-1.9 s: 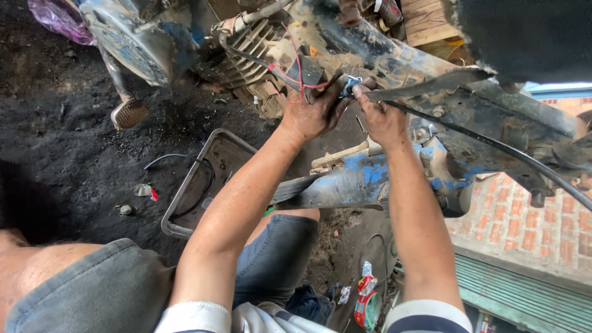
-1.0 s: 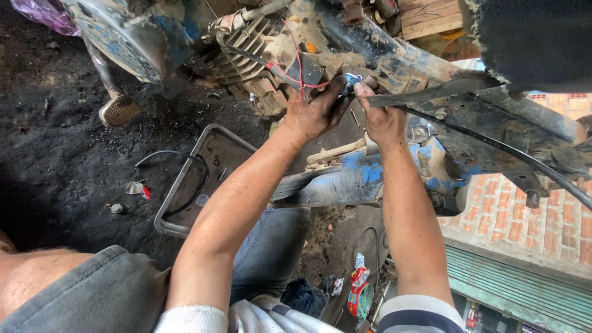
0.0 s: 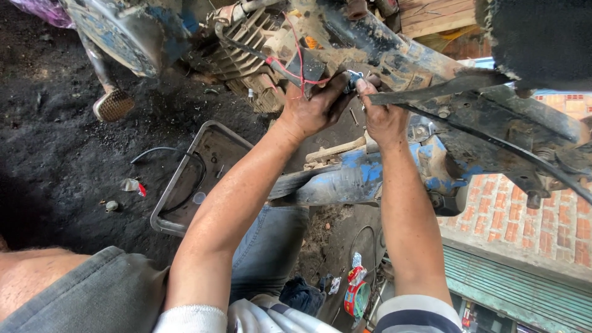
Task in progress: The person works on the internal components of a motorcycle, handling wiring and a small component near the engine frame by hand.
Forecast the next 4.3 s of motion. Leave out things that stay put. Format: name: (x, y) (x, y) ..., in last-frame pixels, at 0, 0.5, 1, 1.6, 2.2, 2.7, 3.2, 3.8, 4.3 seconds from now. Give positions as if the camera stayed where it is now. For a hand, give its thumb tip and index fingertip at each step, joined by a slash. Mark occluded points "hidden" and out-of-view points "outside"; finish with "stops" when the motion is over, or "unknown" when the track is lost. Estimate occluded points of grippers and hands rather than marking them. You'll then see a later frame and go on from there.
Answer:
left hand: (350, 92)/(353, 78) (348, 94)/(348, 76) (346, 94)/(347, 78) (348, 95)/(343, 68) (348, 90)/(343, 71) (348, 91)/(343, 69) (349, 91)/(346, 82) (347, 92)/(342, 70) (347, 94)/(344, 67)
right hand: (360, 84)/(363, 90) (362, 82)/(363, 92) (361, 79)/(361, 90) (360, 82)/(364, 88) (360, 78)/(363, 86) (362, 80)/(363, 83) (357, 75)/(361, 78) stops

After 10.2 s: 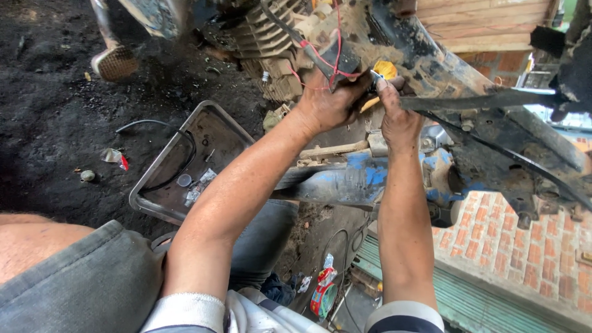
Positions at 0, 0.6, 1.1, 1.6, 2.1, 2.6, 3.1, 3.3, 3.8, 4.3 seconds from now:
silver carburetor: (375, 80) (374, 80) (344, 84) (334, 86) (336, 84) (333, 79) (369, 87) (369, 88) (362, 87) (365, 82)
black throttle cable: (504, 152) (505, 152) (497, 137) (493, 144) (489, 125) (505, 124) (519, 137) (505, 152) (490, 156) (491, 159)
left hand: (359, 102)/(370, 70) (363, 88)/(369, 70) (331, 136)/(347, 115) (309, 123)/(304, 121) (303, 117)/(301, 111) (344, 119)/(353, 98) (361, 107)/(374, 72) (363, 101)/(371, 77) (364, 96)/(365, 67) (362, 92)/(360, 76)
right hand: (382, 83)/(384, 88) (384, 81)/(391, 85) (363, 96)/(388, 78) (363, 74)/(357, 96) (359, 80)/(369, 74) (365, 84)/(365, 78) (364, 95)/(364, 78) (373, 108)/(388, 82) (383, 90)/(385, 86) (382, 92)/(382, 92)

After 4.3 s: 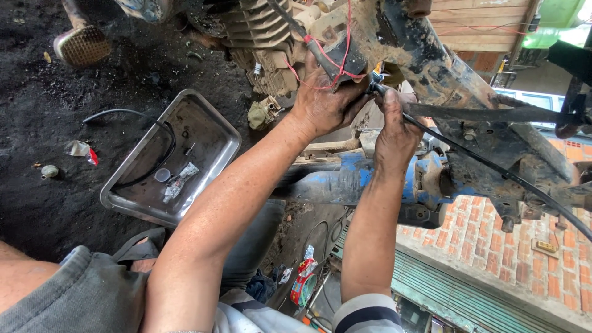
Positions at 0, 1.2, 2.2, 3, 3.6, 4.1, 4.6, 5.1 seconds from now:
left hand: (368, 93)/(368, 77) (371, 96)/(377, 67) (367, 93)/(374, 73) (371, 91)/(379, 65) (368, 89)/(380, 64) (364, 90)/(379, 66) (363, 89)/(379, 67) (362, 96)/(377, 72)
right hand: (389, 94)/(386, 94) (392, 92)/(390, 90) (394, 88)/(380, 105) (390, 95)/(387, 98) (390, 94)/(383, 101) (390, 92)/(391, 94) (388, 92)/(387, 91) (391, 91)/(387, 90)

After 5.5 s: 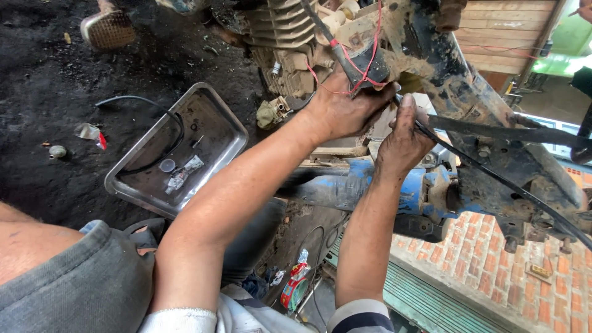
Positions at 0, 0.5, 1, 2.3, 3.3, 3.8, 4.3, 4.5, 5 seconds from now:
black throttle cable: (504, 183) (503, 182) (506, 182) (509, 181) (510, 178) (529, 182) (511, 180) (510, 178) (507, 178)
left hand: (384, 103)/(397, 82) (384, 106)/(400, 77) (379, 101)/(402, 77) (380, 101)/(398, 81) (392, 89)/(407, 81) (381, 98)/(394, 89) (369, 113)/(384, 96) (376, 103)/(390, 92) (380, 105)/(388, 94)
right hand: (408, 104)/(402, 107) (408, 102)/(400, 104) (410, 102)/(402, 103) (410, 100)/(399, 109) (411, 94)/(402, 110) (388, 102)/(396, 89) (387, 107)/(388, 91) (383, 111)/(387, 95) (388, 107)/(376, 103)

